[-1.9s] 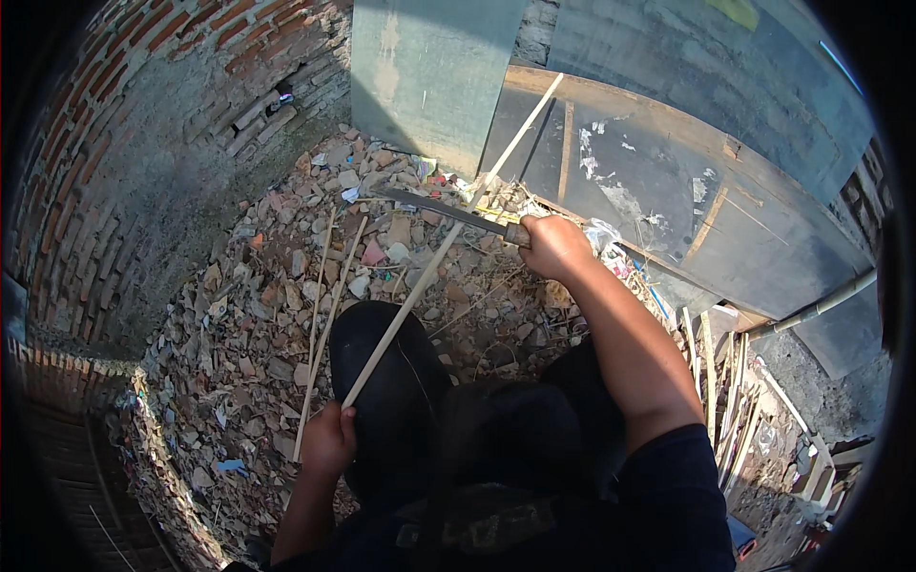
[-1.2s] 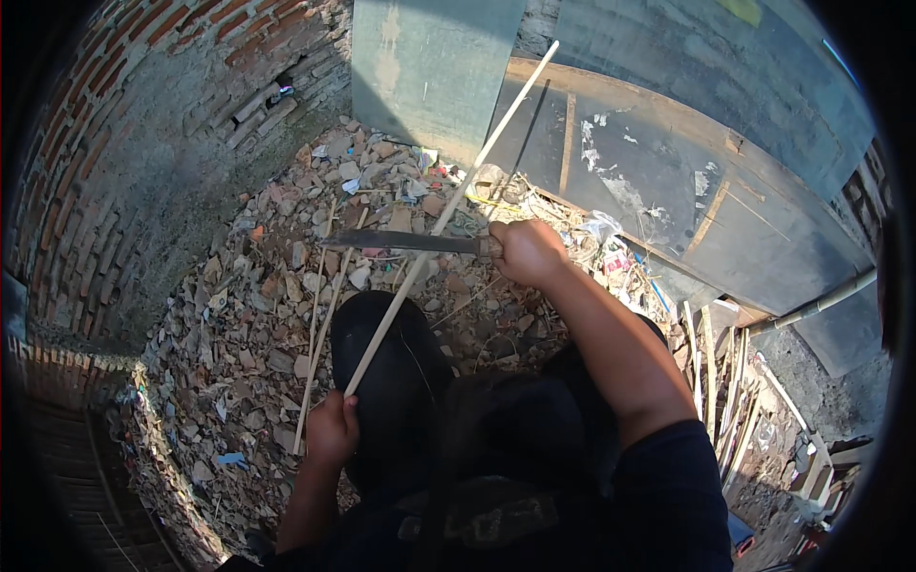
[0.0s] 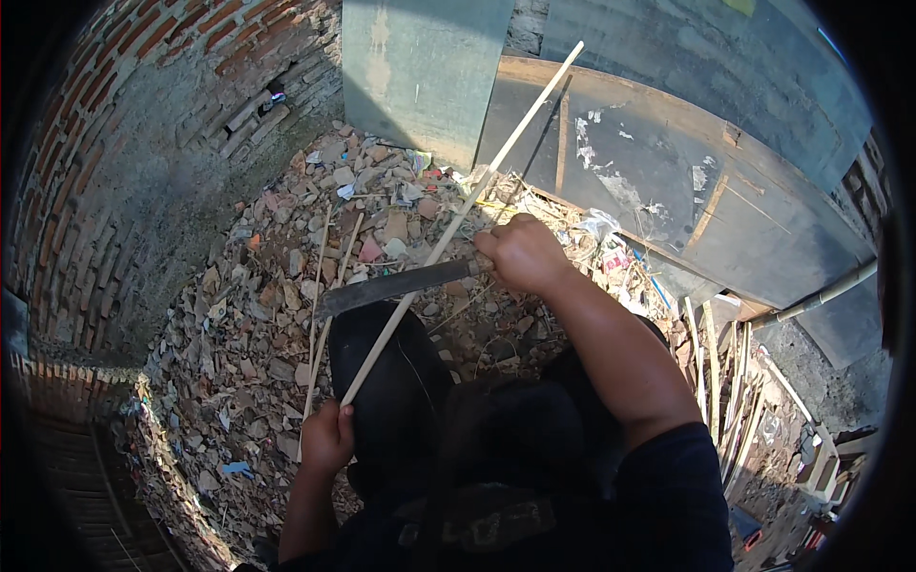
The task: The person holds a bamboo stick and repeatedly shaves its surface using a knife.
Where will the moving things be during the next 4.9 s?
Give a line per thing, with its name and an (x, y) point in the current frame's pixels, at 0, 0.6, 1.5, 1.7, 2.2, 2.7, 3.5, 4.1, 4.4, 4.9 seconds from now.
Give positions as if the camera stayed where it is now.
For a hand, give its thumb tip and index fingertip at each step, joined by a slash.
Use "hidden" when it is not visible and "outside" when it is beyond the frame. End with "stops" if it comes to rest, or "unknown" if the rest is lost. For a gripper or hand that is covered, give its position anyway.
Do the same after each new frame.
long knife with wooden handle: (409, 283) (456, 200) (437, 232) (434, 216) (407, 261) (405, 275) (499, 155) (427, 253) (418, 270) (422, 250)
left hand: (347, 406)/(339, 419) (326, 408)/(322, 423) (343, 408)/(340, 425) (344, 409)/(342, 426) (346, 410)/(344, 423) (345, 407)/(342, 423) (338, 402)/(337, 420) (333, 403)/(327, 406) (352, 402)/(348, 411) (353, 402)/(345, 413)
right hand: (503, 254)/(498, 238) (538, 228)/(537, 214) (513, 256)/(510, 236) (515, 253)/(516, 235) (503, 261)/(502, 242) (500, 261)/(495, 244) (542, 217)/(546, 207) (518, 268)/(513, 250) (510, 276)/(503, 258) (510, 271)/(506, 253)

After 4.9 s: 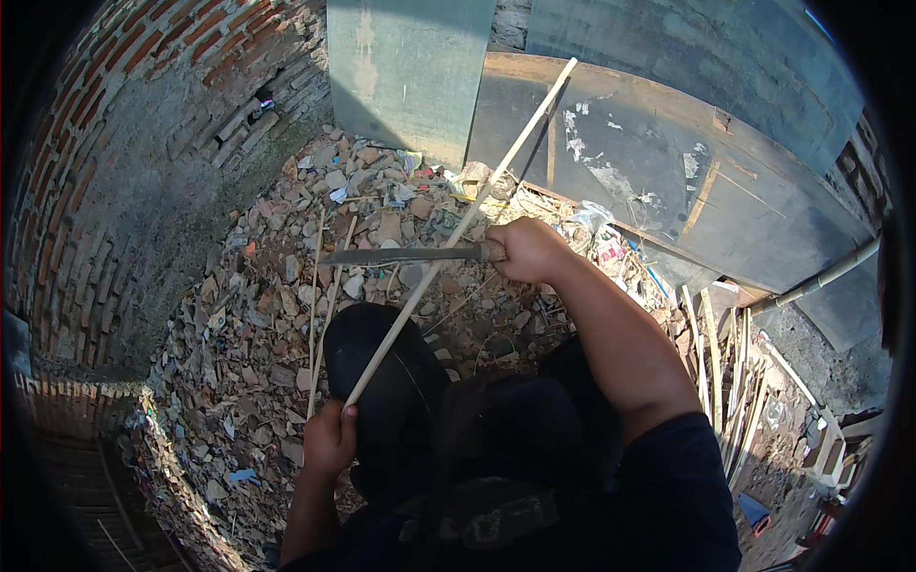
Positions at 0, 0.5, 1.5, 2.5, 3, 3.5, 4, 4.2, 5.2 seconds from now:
long bamboo stick: (449, 245) (439, 250) (434, 244) (432, 251) (446, 256) (439, 246) (447, 258) (447, 250) (437, 220)
long knife with wooden handle: (414, 255) (449, 202) (447, 199) (398, 261) (399, 280) (419, 233) (457, 201) (417, 256) (480, 150)
right hand: (502, 271)/(497, 253) (516, 241)/(515, 226) (512, 243)/(511, 228) (484, 275)/(482, 258) (493, 271)/(487, 257) (507, 254)/(508, 236) (523, 237)/(523, 221) (510, 250)/(509, 235) (517, 210)/(530, 203)

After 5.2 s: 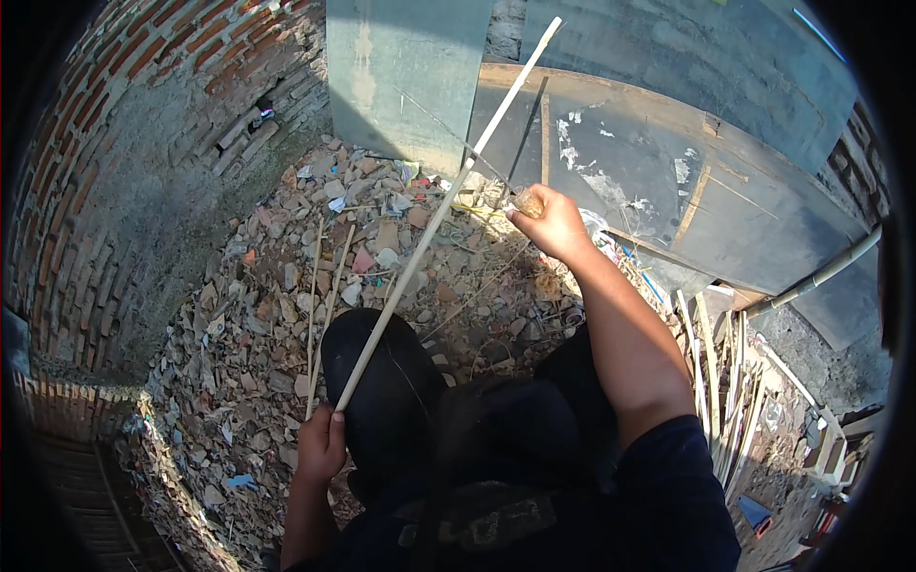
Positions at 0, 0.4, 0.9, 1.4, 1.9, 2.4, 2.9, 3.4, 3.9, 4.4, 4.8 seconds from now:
long bamboo stick: (435, 225) (430, 240) (430, 251) (432, 252) (431, 256) (422, 254) (427, 265) (440, 266) (440, 255) (447, 253) (445, 245)
long knife with wooden handle: (477, 156) (453, 169) (429, 225) (432, 207) (431, 220) (384, 281) (412, 235) (450, 210) (440, 204) (427, 224) (488, 159)
right hand: (512, 215)/(526, 207) (498, 226)/(510, 213) (508, 249)/(503, 223) (491, 253)/(497, 235) (495, 261)/(499, 246) (467, 294)/(467, 278) (488, 268)/(489, 251) (511, 251)/(516, 238) (509, 246)/(510, 231) (510, 252)/(508, 240) (546, 216)/(549, 207)

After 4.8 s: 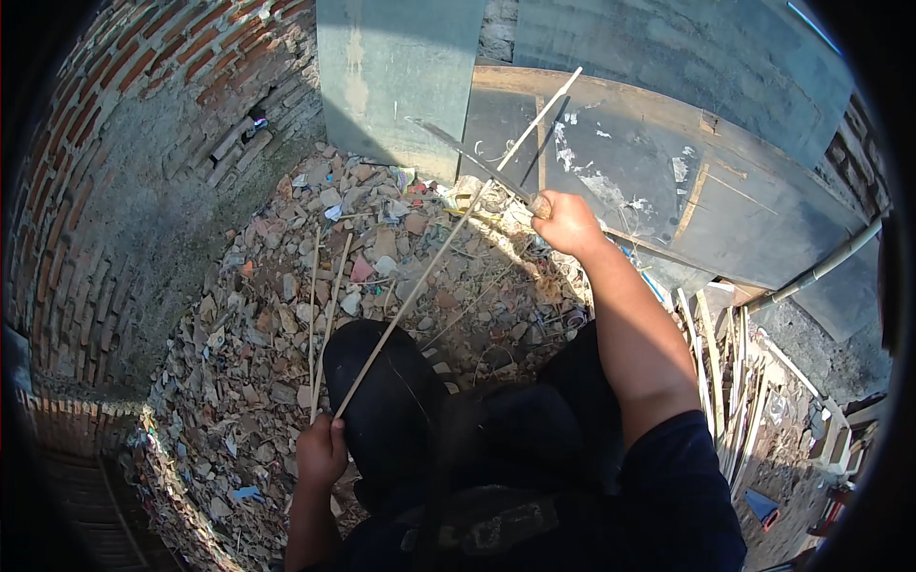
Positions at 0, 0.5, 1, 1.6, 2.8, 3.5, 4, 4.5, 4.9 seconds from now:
long bamboo stick: (441, 253) (432, 268) (422, 261) (422, 255) (428, 254) (437, 275) (442, 270) (435, 260) (441, 264)
long knife with wooden handle: (481, 164) (477, 174) (558, 131) (418, 239) (403, 254) (441, 223) (446, 212) (433, 215) (446, 213)
left hand: (339, 419)/(333, 431) (309, 437)/(306, 453) (319, 448)/(323, 468) (344, 431)/(345, 442) stops
right hand: (541, 220)/(544, 211) (540, 223)/(541, 215) (569, 202)/(571, 193) (497, 264)/(492, 250) (487, 276)/(487, 257) (506, 259)/(505, 242) (512, 249)/(512, 236) (509, 250)/(506, 233) (517, 247)/(515, 236)

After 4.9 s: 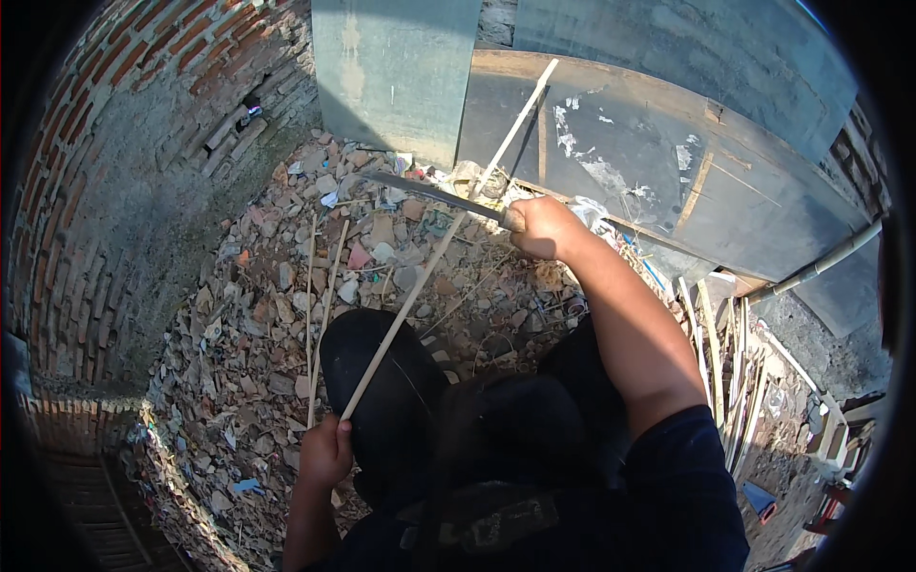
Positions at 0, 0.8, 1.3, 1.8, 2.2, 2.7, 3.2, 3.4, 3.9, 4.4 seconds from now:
long knife with wooden handle: (445, 197) (484, 159) (403, 248) (397, 280) (383, 301) (395, 253) (406, 240) (410, 220) (431, 202) (424, 214)
right hand: (519, 233)/(517, 221) (531, 216)/(530, 206) (486, 274)/(489, 249) (486, 277)/(480, 259) (471, 285)/(467, 262) (476, 272)/(472, 252) (484, 264)/(484, 245) (489, 251)/(492, 232) (491, 245)/(492, 228) (492, 253)/(493, 237)

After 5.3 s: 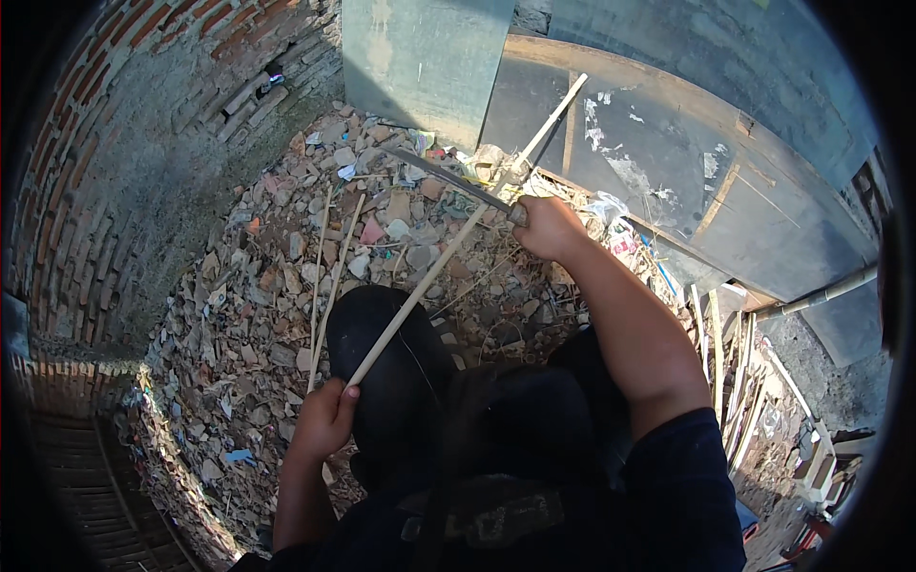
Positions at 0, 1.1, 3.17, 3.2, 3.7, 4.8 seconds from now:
long bamboo stick: (457, 243) (449, 201) (446, 230) stops
long knife with wooden handle: (459, 183) (420, 206) (388, 272) (392, 270) (424, 199) (392, 240)
right hand: (519, 233)/(524, 217) (499, 245)/(512, 223) (485, 268)/(478, 251) (481, 273)/(473, 257) (502, 242)/(502, 224) (484, 254)/(484, 231)

